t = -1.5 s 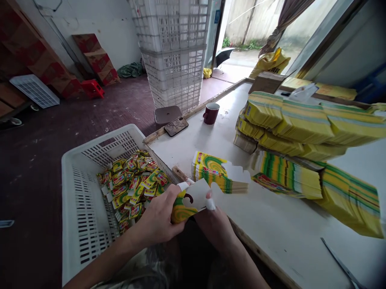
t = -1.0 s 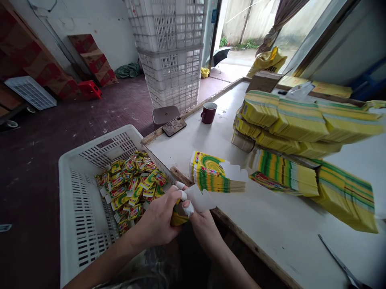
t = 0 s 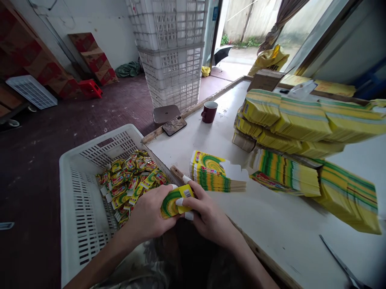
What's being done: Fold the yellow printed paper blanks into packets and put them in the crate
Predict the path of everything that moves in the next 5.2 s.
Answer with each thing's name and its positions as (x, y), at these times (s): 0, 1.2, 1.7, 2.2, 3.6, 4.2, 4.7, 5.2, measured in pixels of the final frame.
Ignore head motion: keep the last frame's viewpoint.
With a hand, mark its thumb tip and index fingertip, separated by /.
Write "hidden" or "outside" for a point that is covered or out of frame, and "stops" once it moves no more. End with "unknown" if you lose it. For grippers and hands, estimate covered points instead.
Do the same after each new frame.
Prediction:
yellow printed paper packet blank: (215, 165) (213, 163) (148, 201) (163, 194) (178, 204) (179, 204) (180, 208) (160, 184)
left hand: (179, 213)/(175, 190) (182, 215)/(180, 191) (129, 197)/(164, 189) (146, 200)/(169, 189) (176, 220)/(180, 193) (182, 216)/(177, 188) (181, 221)/(179, 190) (166, 198)/(160, 175)
right hand: (186, 211)/(178, 205) (227, 175)/(228, 163) (157, 224)/(170, 204) (166, 215)/(171, 198) (175, 214)/(174, 184) (188, 210)/(180, 207) (186, 216)/(183, 213) (206, 189)/(209, 170)

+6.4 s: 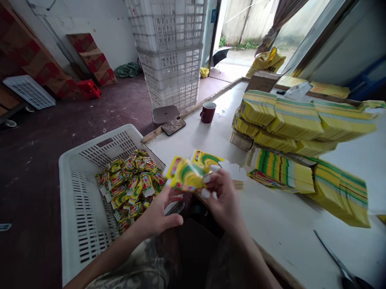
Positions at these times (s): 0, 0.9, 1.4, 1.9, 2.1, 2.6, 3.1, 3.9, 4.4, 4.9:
yellow printed paper packet blank: (187, 176) (155, 192) (171, 197) (175, 202) (180, 203) (177, 200) (179, 204) hidden hidden hidden
yellow printed paper packet blank: (210, 161) (210, 161) (210, 161) (210, 161) (210, 161) (210, 161) (210, 161) (210, 163) (177, 187) (167, 189)
right hand: (201, 189)/(208, 172) (160, 217)/(170, 198) (180, 203)/(184, 204) (190, 202)/(186, 192) (188, 197)/(192, 177) (175, 206)/(175, 184) (184, 211)/(179, 201) (219, 173)/(219, 163) (189, 201)/(198, 180) (170, 208)/(176, 191)

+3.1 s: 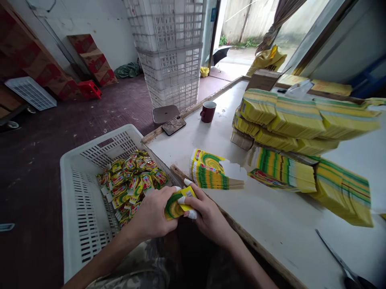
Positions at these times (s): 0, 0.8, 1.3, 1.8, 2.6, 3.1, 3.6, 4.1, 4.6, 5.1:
yellow printed paper packet blank: (212, 162) (210, 162) (177, 187) (166, 188) (178, 195) (178, 194) (184, 202) (182, 194) (185, 205) (178, 198)
left hand: (176, 214)/(179, 192) (172, 199)/(165, 175) (183, 214)/(188, 190) (161, 192)/(171, 186) (171, 190)/(175, 192) (161, 199)/(154, 167) (185, 215)/(180, 186) (181, 209)/(177, 182) (180, 214)/(186, 196) (177, 206)/(175, 186)
right hand: (184, 210)/(179, 200) (219, 172)/(220, 162) (189, 200)/(198, 179) (170, 207)/(176, 191) (183, 209)/(186, 205) (202, 197)/(190, 197) (201, 198)/(195, 181) (194, 191)/(203, 175) (184, 205)/(183, 181) (183, 205)/(176, 189)

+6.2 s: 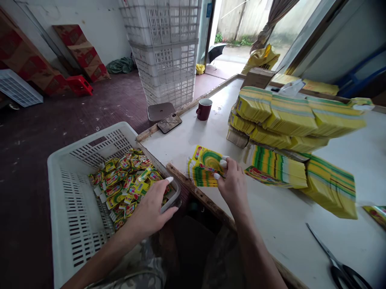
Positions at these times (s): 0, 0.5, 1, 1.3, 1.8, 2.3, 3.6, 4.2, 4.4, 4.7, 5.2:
yellow printed paper packet blank: (210, 160) (156, 192) (145, 192) (167, 189) (175, 201) (181, 208) (174, 196) (176, 198) (176, 199) (178, 199) (158, 183)
left hand: (174, 205)/(172, 181) (157, 194)/(180, 181) (156, 193)/(165, 191) (165, 190)/(168, 183) (175, 219)/(172, 178) (181, 221)/(184, 191) (171, 203)/(171, 180) (176, 205)/(173, 185) (178, 208)/(173, 185) (179, 210)/(175, 187) (160, 191)/(155, 171)
right hand: (221, 175)/(221, 161) (175, 207)/(183, 191) (150, 238)/(163, 200) (170, 205)/(178, 195) (192, 202)/(178, 203) (183, 197)/(176, 185) (179, 201)/(175, 186) (183, 210)/(175, 199) (180, 208)/(174, 198) (182, 211)/(180, 198) (209, 175)/(215, 163)

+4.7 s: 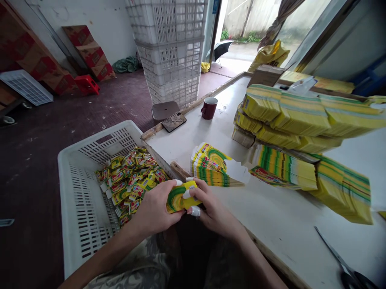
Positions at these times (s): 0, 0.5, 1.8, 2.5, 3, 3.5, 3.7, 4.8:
yellow printed paper packet blank: (182, 197) (162, 181) hidden hidden hidden hidden hidden hidden
yellow printed paper packet blank: (218, 159) (216, 159) (162, 193) (160, 193) (166, 195) (180, 191) (184, 189) (175, 204)
left hand: (183, 208)/(179, 185) (164, 189)/(160, 169) (145, 190)/(174, 179) (140, 186)/(174, 183) unknown
right hand: (186, 209)/(185, 197) (213, 174)/(219, 162) (171, 208)/(181, 184) (164, 219)/(178, 183) (163, 215)/(172, 185) (186, 197)/(182, 184) (190, 194)/(186, 183) (197, 205)/(184, 206)

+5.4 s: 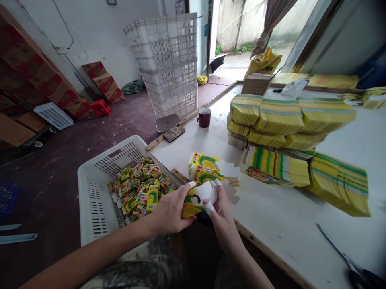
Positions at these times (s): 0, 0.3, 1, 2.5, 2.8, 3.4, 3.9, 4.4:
yellow printed paper packet blank: (195, 201) (193, 204) (182, 203) (188, 201) (176, 189) (176, 190) hidden hidden
yellow printed paper packet blank: (208, 177) (208, 177) (208, 177) (208, 177) (208, 177) (214, 192) (194, 200) (189, 200)
left hand: (194, 216)/(193, 186) (190, 214)/(195, 189) (183, 211)/(185, 191) (186, 211)/(189, 185) (176, 199)/(177, 176) (193, 201)/(182, 167) (186, 214)/(188, 182) (182, 209)/(188, 187)
right hand: (208, 196)/(215, 180) (199, 195)/(187, 184) (189, 208)/(179, 188) (187, 212)/(186, 192) (202, 199)/(214, 181) (246, 192)/(246, 188) (214, 189)/(216, 188) (199, 209)/(187, 199)

